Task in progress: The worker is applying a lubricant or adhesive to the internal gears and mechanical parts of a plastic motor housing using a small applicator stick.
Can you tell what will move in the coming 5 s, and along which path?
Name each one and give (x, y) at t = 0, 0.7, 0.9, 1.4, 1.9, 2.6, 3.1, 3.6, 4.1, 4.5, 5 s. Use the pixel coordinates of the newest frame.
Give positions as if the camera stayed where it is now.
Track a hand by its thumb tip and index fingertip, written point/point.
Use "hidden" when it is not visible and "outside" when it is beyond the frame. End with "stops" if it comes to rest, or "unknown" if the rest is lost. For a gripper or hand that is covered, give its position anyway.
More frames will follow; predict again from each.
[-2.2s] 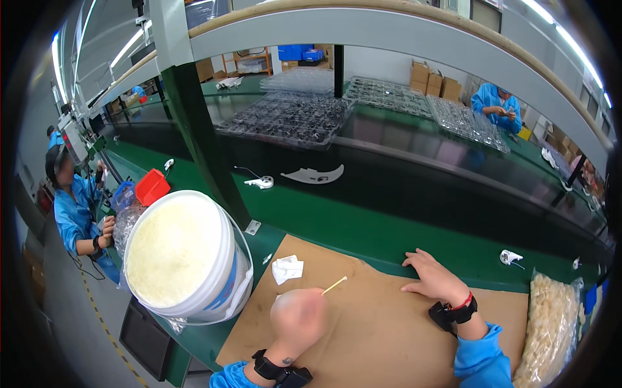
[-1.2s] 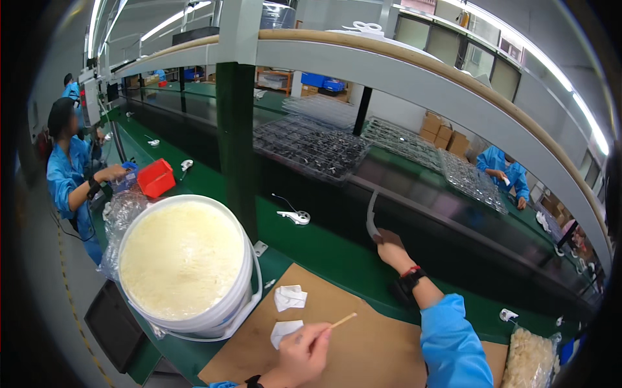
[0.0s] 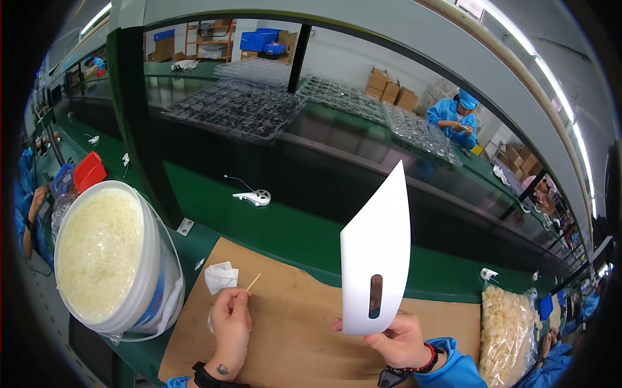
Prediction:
wooden applicator stick: (253, 283) (253, 284) (253, 285) (254, 284) (258, 286) (255, 285) (287, 313) (298, 323) (302, 322) stops
curved white slotted cover: (376, 254) (377, 259) (376, 261) (370, 238) (384, 219) (411, 239) stops
white plastic motor housing: (256, 198) (256, 198) (256, 198) (256, 198) (256, 198) (336, 223) (316, 300) stops
left hand: (243, 292)/(249, 297) (243, 294)/(249, 298) (244, 295)/(250, 299) (245, 294)/(250, 298) (249, 296)/(255, 299) (246, 295)/(253, 299) (269, 321)/(272, 316) (283, 329)/(286, 324) (286, 329)/(290, 322) (284, 329)/(292, 321) (280, 327)/(290, 319)
right hand: (367, 335)/(350, 320) (365, 341)/(348, 327) (364, 344)/(347, 330) (365, 308)/(349, 298) (412, 238)/(408, 231) (342, 233)/(342, 211) (337, 299)/(308, 300) (331, 307)/(302, 308) stops

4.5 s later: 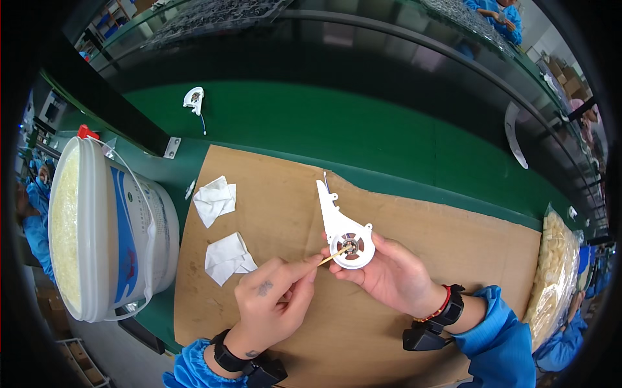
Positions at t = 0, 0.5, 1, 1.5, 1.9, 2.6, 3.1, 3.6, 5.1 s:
wooden applicator stick: (332, 256) (333, 253) (319, 247) (67, 279) (71, 260) (68, 267) (266, 260) (273, 290) (287, 308)
white plastic motor housing: (345, 236) (345, 241) (458, 129) (586, 193) stops
white plastic motor housing: (194, 99) (194, 99) (194, 99) (194, 99) (194, 99) (194, 99) (331, 110) outside (309, 380)
left hand: (305, 271)/(315, 261) (298, 270)/(311, 259) (293, 263)/(300, 254) (74, 307)/(65, 299) (68, 272)/(67, 266) (66, 285)/(64, 278) (225, 276)/(226, 268) (235, 295)/(233, 298) (247, 319)/(246, 313)
right hand: (374, 227)/(329, 232) (374, 227)/(332, 230) (459, 138)/(437, 128) (383, 194)/(357, 198) (385, 190)/(363, 191) (373, 186)/(355, 185) (336, 118)/(344, 105) (368, 280)/(359, 241) (373, 310)/(369, 271)

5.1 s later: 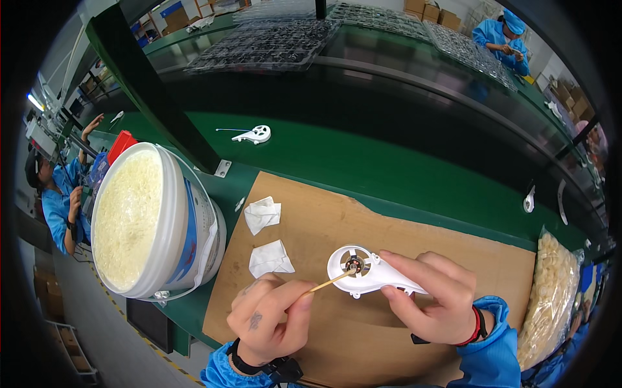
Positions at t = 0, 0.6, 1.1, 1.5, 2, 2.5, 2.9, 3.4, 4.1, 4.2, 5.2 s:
wooden applicator stick: (330, 282) (334, 281) (327, 283) (297, 269) (120, 244) (130, 247) (158, 251) (344, 326) (354, 318) (354, 318) (322, 271)
white plastic motor housing: (367, 272) (373, 277) (381, 249) (437, 172) (557, 226) stops
white plastic motor housing: (255, 135) (255, 135) (255, 135) (255, 135) (293, 159) (202, 242) hidden (425, 343) (412, 324) (413, 325) (591, 260)
left hand: (301, 291)/(301, 287) (313, 287)/(312, 280) (295, 292)/(296, 286) (268, 283)/(270, 278) (113, 258)/(112, 254) (123, 255)/(123, 250) (140, 266)/(138, 262) (306, 326)/(302, 324) (323, 328)/(317, 322) (324, 328)/(319, 322) (294, 295)/(295, 297)
right hand: (387, 286)/(386, 251) (394, 290)/(392, 254) (406, 253)/(404, 223) (450, 164)/(455, 154) (334, 160)/(330, 132) (346, 185)/(347, 167) (386, 268)/(387, 213) (385, 351)/(416, 294) (380, 354)/(413, 298) (379, 353)/(413, 297) (390, 220)/(402, 180)

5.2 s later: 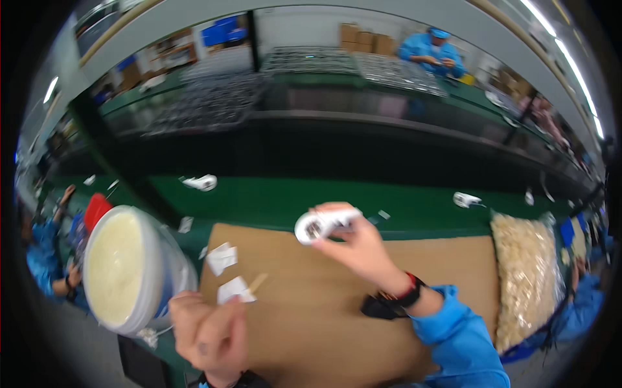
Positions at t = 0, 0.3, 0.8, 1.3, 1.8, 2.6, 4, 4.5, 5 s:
wooden applicator stick: (255, 285) (248, 269) (104, 288) (114, 288) (116, 285) (293, 334) (297, 340) (304, 338) (302, 339)
white plastic motor housing: (324, 225) (400, 191) (359, 220) stops
white plastic motor housing: (202, 182) (202, 182) (202, 182) (202, 182) (239, 194) (282, 324) (311, 320) hidden hidden
left hand: (241, 308)/(236, 304) (234, 289)/(232, 285) (97, 310)/(94, 301) (109, 297)/(108, 295) (111, 296)/(109, 290) (266, 339)/(266, 338) (276, 348)/(271, 338) stops
right hand: (314, 243)/(319, 209) (377, 193)/(381, 182) (328, 195)/(324, 188) (260, 202)/(255, 187) (270, 198)/(270, 191) (316, 336)/(311, 283) (319, 345)/(317, 292) unknown

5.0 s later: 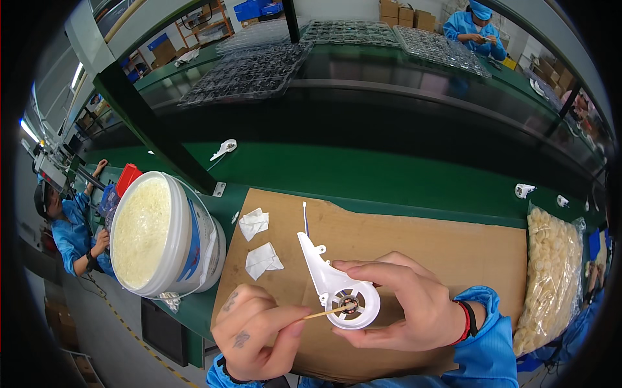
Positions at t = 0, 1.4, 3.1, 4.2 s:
wooden applicator stick: (328, 312) (268, 232) (303, 262) (302, 265)
white plastic motor housing: (225, 147) (225, 147) hidden (287, 246)
left hand: (300, 319)/(299, 309) (253, 246)/(256, 245) (276, 281)/(281, 269) (280, 281)/(283, 269)

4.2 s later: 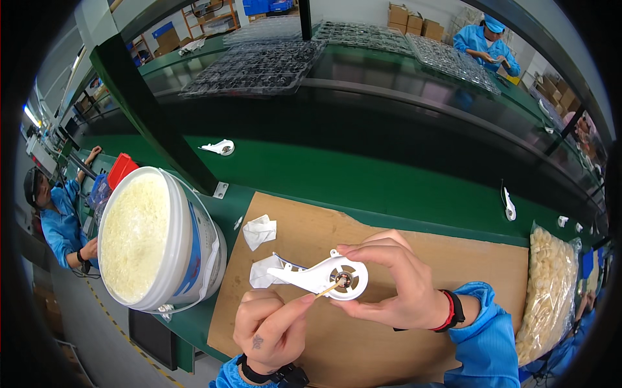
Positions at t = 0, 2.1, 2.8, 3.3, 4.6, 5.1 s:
wooden applicator stick: (328, 289) (332, 293) (312, 288) (303, 273) (335, 293) (339, 286)
white plastic motor housing: (329, 277) (335, 283) (353, 212) (483, 193) stops
white plastic motor housing: (221, 147) (221, 147) (221, 147) (221, 147) (335, 281) (339, 277)
left hand: (300, 304)/(312, 296) (308, 311)/(319, 308) (286, 307)/(289, 299) (276, 285)/(282, 279) (311, 304)/(314, 295) (310, 304)/(318, 297)
right hand: (340, 296)/(349, 251) (341, 304)/(353, 253) (364, 230)/(375, 191) (378, 172)/(380, 146) (350, 297)/(353, 256) (354, 295)/(358, 251)

